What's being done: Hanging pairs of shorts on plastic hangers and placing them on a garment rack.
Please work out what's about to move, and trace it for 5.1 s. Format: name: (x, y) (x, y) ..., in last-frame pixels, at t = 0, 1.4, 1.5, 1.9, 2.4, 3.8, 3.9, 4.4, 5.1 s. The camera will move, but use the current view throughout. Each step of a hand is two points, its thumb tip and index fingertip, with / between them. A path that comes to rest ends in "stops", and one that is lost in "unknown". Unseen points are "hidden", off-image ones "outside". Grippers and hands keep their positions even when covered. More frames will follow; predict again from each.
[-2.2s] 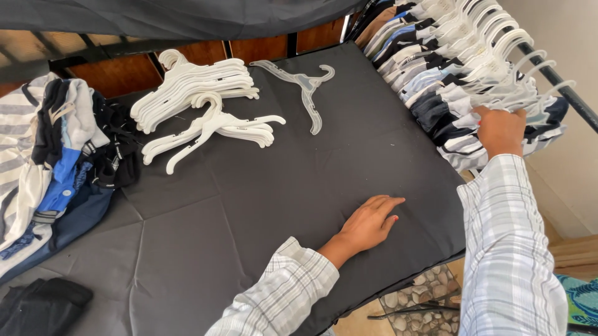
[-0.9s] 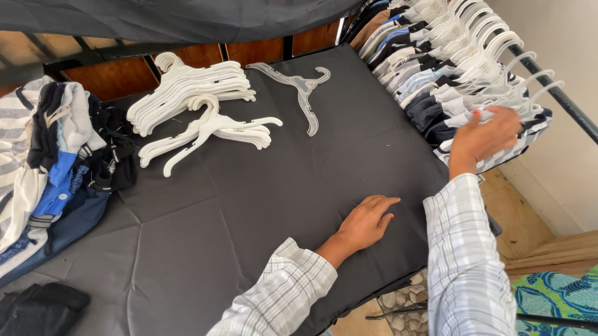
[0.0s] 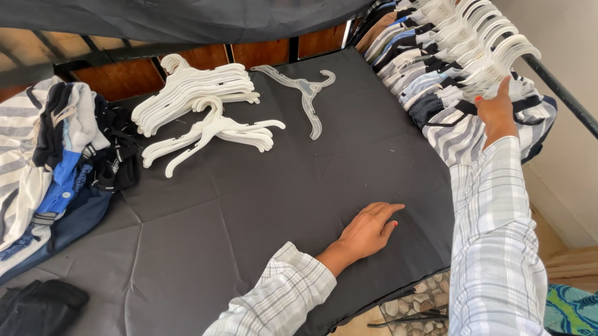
grey and white striped shorts: (17, 149) (17, 149) (17, 149) (17, 149) outside (172, 252) (174, 251) (189, 233) (187, 260)
striped shorts on a white hanger: (486, 126) (456, 140) stops
left hand: (393, 223)/(401, 207) (272, 188)/(272, 170) (245, 186)/(244, 169) (82, 172)/(56, 159) (37, 184)/(38, 181) (154, 188)/(147, 167) (155, 190)/(146, 168) (111, 196)/(107, 200) (83, 221)/(77, 227)
right hand: (479, 101)/(514, 77) (294, 156)/(307, 128) (282, 162)/(290, 135) (276, 168)/(273, 153) (272, 169)/(265, 164) (231, 228)/(239, 197) (228, 229)/(236, 205) (267, 183)/(272, 143) (308, 144)/(301, 141)

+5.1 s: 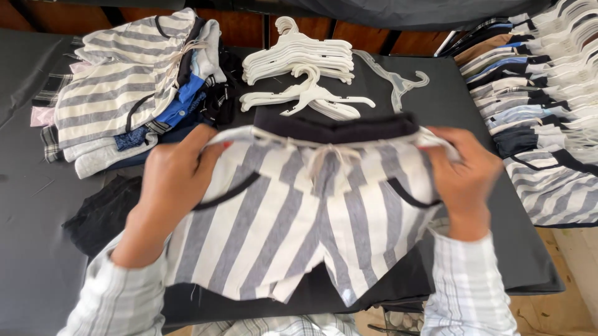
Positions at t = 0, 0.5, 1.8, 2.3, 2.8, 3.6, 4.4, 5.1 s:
grey and white striped shorts: (313, 207) (306, 203) (300, 198) (300, 198) (300, 198) (300, 198) (300, 198) (321, 187)
left hand: (223, 144)/(214, 147) (302, 201)/(303, 165) (269, 218)/(268, 189) (283, 249)/(291, 221) (276, 217)/(268, 188) (273, 189)/(266, 166) (279, 239)/(282, 212) (332, 239)/(340, 212)
right hand: (434, 138)/(430, 134) (311, 193)/(313, 161) (358, 201)/(358, 176) (333, 236)/(326, 207) (353, 189)/(358, 163) (328, 182)/(337, 158) (377, 219)/(387, 195) (430, 174)/(443, 170)

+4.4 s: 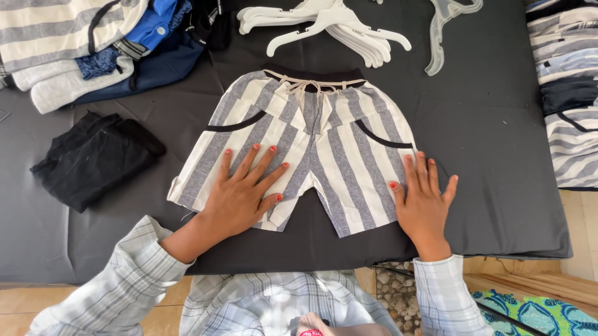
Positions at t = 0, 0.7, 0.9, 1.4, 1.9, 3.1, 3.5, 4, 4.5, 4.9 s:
grey and white striped shorts: (308, 154) (341, 147) (348, 147) (299, 157) (291, 161) (294, 156) stops
left hand: (281, 195)/(288, 165) (340, 201)/(354, 173) (344, 189)/(351, 153) (257, 104)/(267, 108) (251, 136)/(259, 109) (292, 153)/(289, 119) (275, 190)/(282, 154) (282, 215)/(280, 171) (288, 214)/(294, 147) (305, 146)/(292, 105)
right hand: (392, 183)/(409, 157) (476, 148)/(495, 144) (449, 125)/(477, 108) (254, 230)/(241, 194) (299, 133)/(313, 97) (298, 158)/(304, 127) (311, 182)/(321, 148) (300, 212)/(304, 176) (299, 179)/(308, 137) (303, 139)/(310, 108)

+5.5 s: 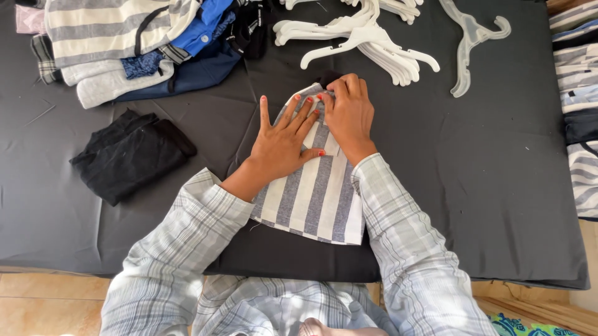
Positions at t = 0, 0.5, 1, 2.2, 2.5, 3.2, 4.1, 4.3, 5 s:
grey and white striped shorts: (316, 163) (316, 163) (316, 163) (316, 163) (316, 163) (310, 173) (414, 169) (356, 185) (343, 178)
left hand: (326, 154)/(316, 112) (327, 153)/(317, 112) (325, 154)/(318, 113) (314, 152)/(316, 119) (302, 225)/(310, 167) (368, 175)/(371, 157) (400, 136)/(396, 120) (313, 146)/(327, 108) (341, 163)/(348, 125)
right hand: (319, 95)/(330, 91) (402, 73)/(398, 78) (483, 104)/(480, 100) (325, 150)/(338, 119) (302, 222)/(306, 184) (330, 215)/(349, 198) (415, 241)/(432, 236) (356, 242)/(344, 218) (352, 150)/(360, 119)

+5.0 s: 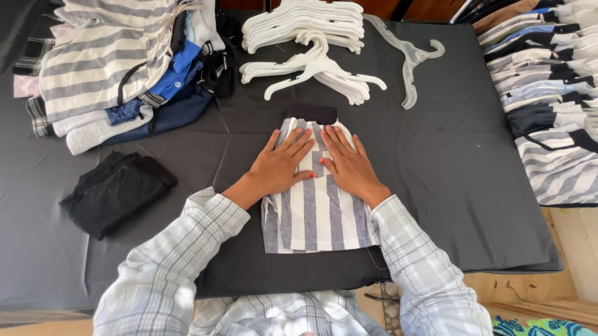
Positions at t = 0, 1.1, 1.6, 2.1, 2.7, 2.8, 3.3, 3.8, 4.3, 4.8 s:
grey and white striped shorts: (316, 187) (316, 187) (316, 187) (316, 187) (316, 187) (316, 184) (308, 183) (309, 179) (304, 179) (304, 179)
left hand: (313, 175)/(313, 141) (299, 241)/(305, 209) (301, 251)/(302, 216) (321, 209)/(313, 162) (308, 222)/(308, 190) (305, 225)/(310, 201) (313, 187)/(312, 178) (275, 161)/(278, 139) (248, 167)/(241, 145) (294, 167)/(295, 140)
right hand: (320, 161)/(322, 133) (318, 222)/(322, 192) (315, 227)/(320, 194) (318, 173)/(323, 141) (358, 201)/(361, 184) (360, 202)/(371, 180) (327, 194)/(330, 166) (328, 198)/(330, 169) (370, 172)/(369, 151) (339, 156)/(341, 132)

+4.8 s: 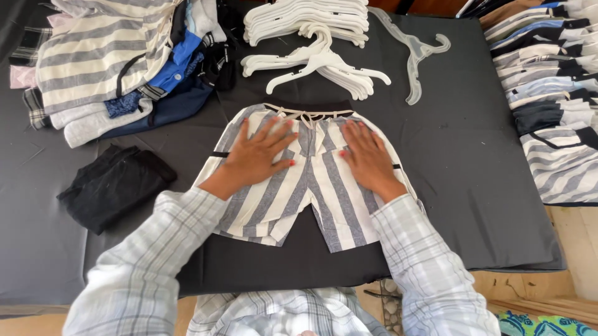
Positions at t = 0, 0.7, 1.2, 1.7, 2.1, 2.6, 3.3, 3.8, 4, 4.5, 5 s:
clear plastic hanger: (419, 49) (419, 49) (419, 49) (419, 49) (419, 49) (419, 49) (419, 49) (419, 49) (420, 47) (417, 49) (466, 15)
left hand: (294, 163)/(296, 135) (295, 210)/(298, 179) (299, 228)/(300, 195) (247, 197)/(243, 169) (313, 173)/(309, 140) (287, 169)/(280, 141) (273, 189)/(271, 159) (265, 124)/(249, 107) (274, 120)/(257, 100) (276, 126)/(263, 96) (271, 116)/(261, 114)
right hand: (340, 152)/(342, 127) (332, 192)/(327, 167) (308, 219)/(306, 188) (366, 185)/(371, 159) (307, 171)/(306, 143) (334, 160)/(344, 138) (350, 194)/(345, 169) (407, 93)/(417, 82) (405, 84)/(425, 75) (418, 89)/(427, 87) (445, 87)/(457, 82)

